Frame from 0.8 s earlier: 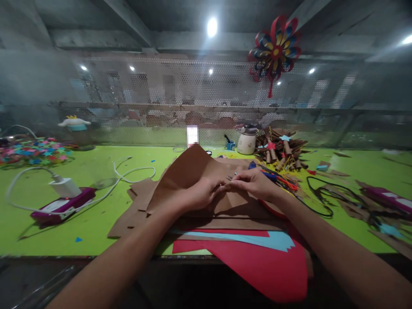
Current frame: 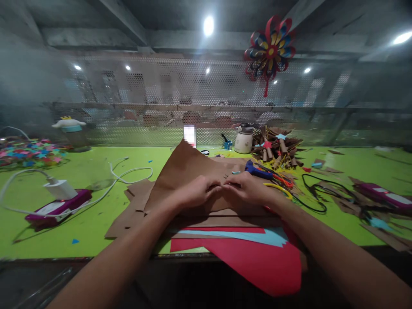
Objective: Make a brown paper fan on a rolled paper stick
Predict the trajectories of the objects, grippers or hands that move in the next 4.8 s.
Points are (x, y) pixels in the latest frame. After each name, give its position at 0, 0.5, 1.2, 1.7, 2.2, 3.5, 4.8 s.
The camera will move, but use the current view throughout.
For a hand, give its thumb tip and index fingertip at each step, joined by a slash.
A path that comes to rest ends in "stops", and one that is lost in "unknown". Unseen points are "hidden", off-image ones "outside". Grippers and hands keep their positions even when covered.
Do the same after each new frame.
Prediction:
small pleated brown paper piece: (223, 194) (224, 191) (226, 190) (224, 207) (220, 202) (221, 197) (219, 202)
left hand: (223, 190)/(221, 196) (218, 184)/(212, 193) (226, 198)/(232, 207) (222, 196)/(221, 193) (217, 198)/(216, 196) (218, 197)/(212, 199) (222, 192)/(211, 202)
right hand: (227, 187)/(226, 191) (233, 181)/(235, 187) (235, 191)/(227, 189) (223, 195)/(224, 198) (227, 198)/(225, 199) (228, 199)/(228, 201) (234, 190)/(232, 194)

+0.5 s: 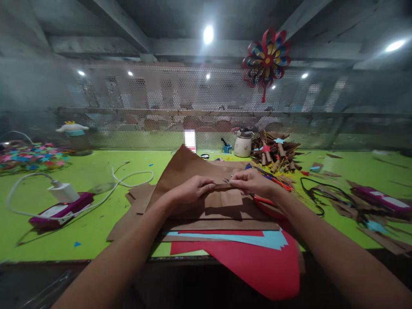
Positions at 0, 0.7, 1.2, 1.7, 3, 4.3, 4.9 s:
small pleated brown paper piece: (223, 194) (224, 193) (223, 209) (220, 205) (220, 200) (218, 205) (220, 205)
left hand: (217, 187)/(211, 196) (225, 201)/(231, 209) (221, 199)/(220, 196) (216, 201)/(215, 199) (217, 199)/(211, 202) (221, 195)/(210, 205) (222, 199)/(216, 205)
right hand: (231, 184)/(234, 190) (233, 194)/(226, 191) (222, 198)/(223, 201) (226, 201)/(224, 202) (227, 202)/(227, 204) (232, 193)/(231, 197) (229, 199)/(220, 190)

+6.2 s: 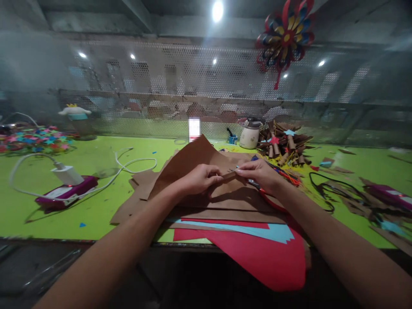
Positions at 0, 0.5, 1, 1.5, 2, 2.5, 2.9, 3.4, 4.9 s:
small pleated brown paper piece: (229, 176) (229, 176) (234, 172) (234, 182) (224, 195) (223, 192) (223, 190) (225, 188) (222, 185)
left hand: (225, 179)/(222, 185) (227, 179)/(223, 185) (226, 178)/(222, 184) (231, 192)/(237, 197) (224, 191)/(224, 191) (221, 193)/(222, 192) (223, 192)/(223, 193) (217, 191)/(220, 192) (222, 180)/(226, 186)
right hand: (236, 173)/(236, 177) (235, 172)/(236, 176) (248, 162)/(238, 159) (241, 184)/(232, 181) (225, 193)/(224, 193) (228, 193)/(226, 193) (230, 192)/(227, 193) (238, 193)/(230, 194) (233, 184)/(228, 184)

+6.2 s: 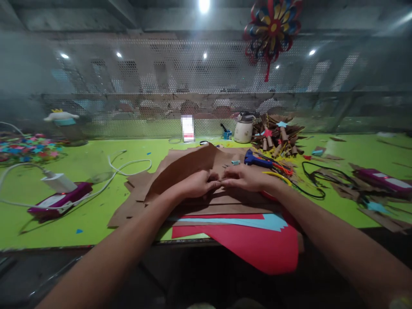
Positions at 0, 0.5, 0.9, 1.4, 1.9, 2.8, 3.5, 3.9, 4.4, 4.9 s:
small pleated brown paper piece: (220, 185) (221, 185) (219, 182) (222, 178) (228, 171) (226, 181) (221, 183) (221, 184) (224, 179) (225, 181)
left hand: (224, 184)/(217, 189) (224, 183)/(218, 187) (220, 181)/(215, 188) (219, 181)/(217, 185) (217, 177)/(219, 177) (211, 159)/(214, 160) (219, 186)/(218, 188) (223, 189)/(221, 188) (219, 188)/(219, 189) (213, 188)/(217, 191)
right hand: (224, 183)/(227, 185) (226, 183)/(227, 187) (226, 183)/(228, 186) (229, 178)/(230, 183) (244, 169)/(228, 158) (228, 179)/(226, 182) (226, 186)/(224, 186) (226, 188)/(224, 188) (235, 186)/(231, 188) (245, 185)/(236, 187)

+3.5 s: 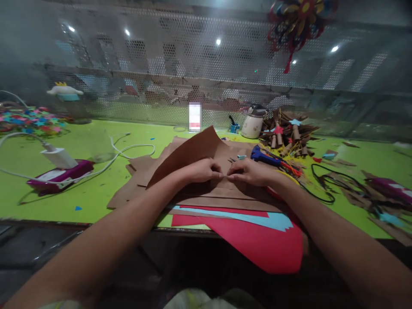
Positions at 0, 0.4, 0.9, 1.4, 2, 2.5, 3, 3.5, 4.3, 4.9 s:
small pleated brown paper piece: (225, 176) (224, 176) (228, 172) (229, 174) (229, 177) (225, 170) (226, 173) (229, 175) (231, 170) (232, 168)
left hand: (223, 179)/(221, 180) (226, 182)/(224, 181) (222, 181)/(222, 182) (216, 180)/(219, 184) (219, 183)/(218, 186) (228, 169)/(218, 181) (231, 174)/(219, 181) (232, 177)/(232, 180) (238, 173)/(234, 179) (234, 173)/(231, 178)
right hand: (230, 179)/(227, 179) (229, 181)/(227, 181) (239, 180)/(234, 182) (250, 180)/(239, 182) (245, 183)/(239, 185) (237, 176)/(233, 177) (236, 168)/(234, 170) (234, 172)/(228, 172) (233, 170)/(233, 174) (240, 156)/(244, 162)

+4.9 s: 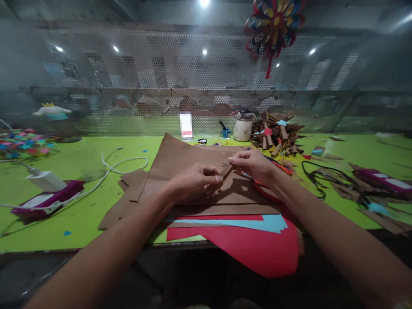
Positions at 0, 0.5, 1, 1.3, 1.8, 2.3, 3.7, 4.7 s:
small pleated brown paper piece: (223, 175) (221, 174) (220, 180) (221, 178) (226, 187) (225, 182) (195, 148) (179, 135)
scissors with red and yellow handles: (263, 184) (263, 184) (263, 184) (263, 184) hidden hidden (260, 179) (233, 171)
left hand: (225, 180)/(223, 186) (222, 180)/(222, 177) (225, 181)/(229, 174) (226, 180)/(225, 182) (232, 186)/(226, 184) (227, 182)/(224, 182) (199, 150)/(199, 145) (181, 135)/(177, 129)
right hand: (230, 162)/(235, 168) (233, 147)/(229, 159) (225, 163)/(224, 162) (227, 162)/(227, 162) (224, 166)/(224, 166) (228, 152)/(221, 160) (256, 167)/(260, 166) (226, 179)/(222, 165)

